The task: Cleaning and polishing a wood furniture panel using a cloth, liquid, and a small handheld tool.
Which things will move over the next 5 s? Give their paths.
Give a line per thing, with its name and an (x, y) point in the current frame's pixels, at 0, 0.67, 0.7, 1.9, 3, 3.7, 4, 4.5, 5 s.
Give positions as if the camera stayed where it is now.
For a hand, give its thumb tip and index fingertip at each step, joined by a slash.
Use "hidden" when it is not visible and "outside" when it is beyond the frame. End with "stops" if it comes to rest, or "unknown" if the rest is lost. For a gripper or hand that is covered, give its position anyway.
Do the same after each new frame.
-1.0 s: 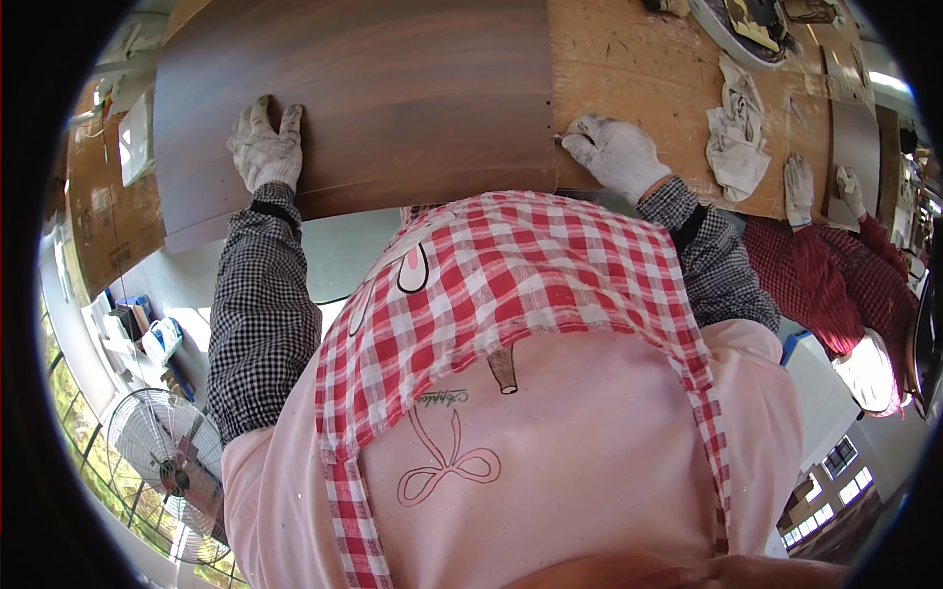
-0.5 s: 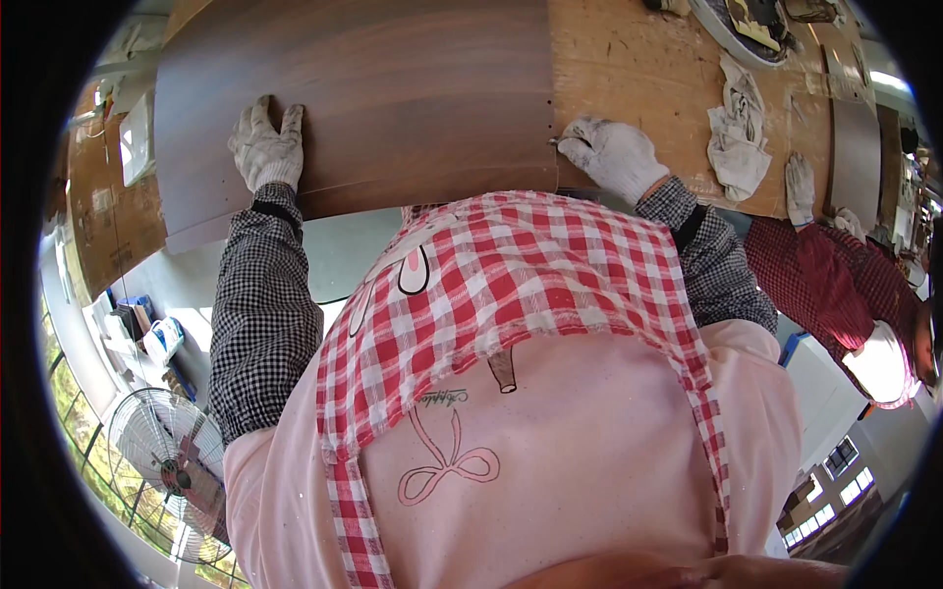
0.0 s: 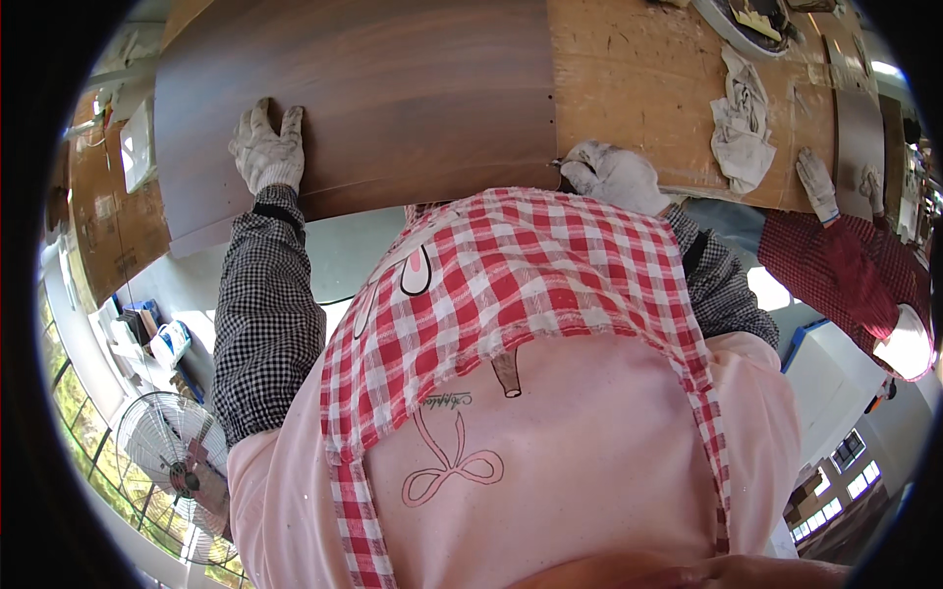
small handheld blade tool: (557, 162) (562, 160) (564, 158) (472, 78) outside stops
right hand: (570, 165)/(574, 165) (571, 164)/(578, 165) (573, 162)/(578, 163) (491, 71)/(489, 81) outside stops

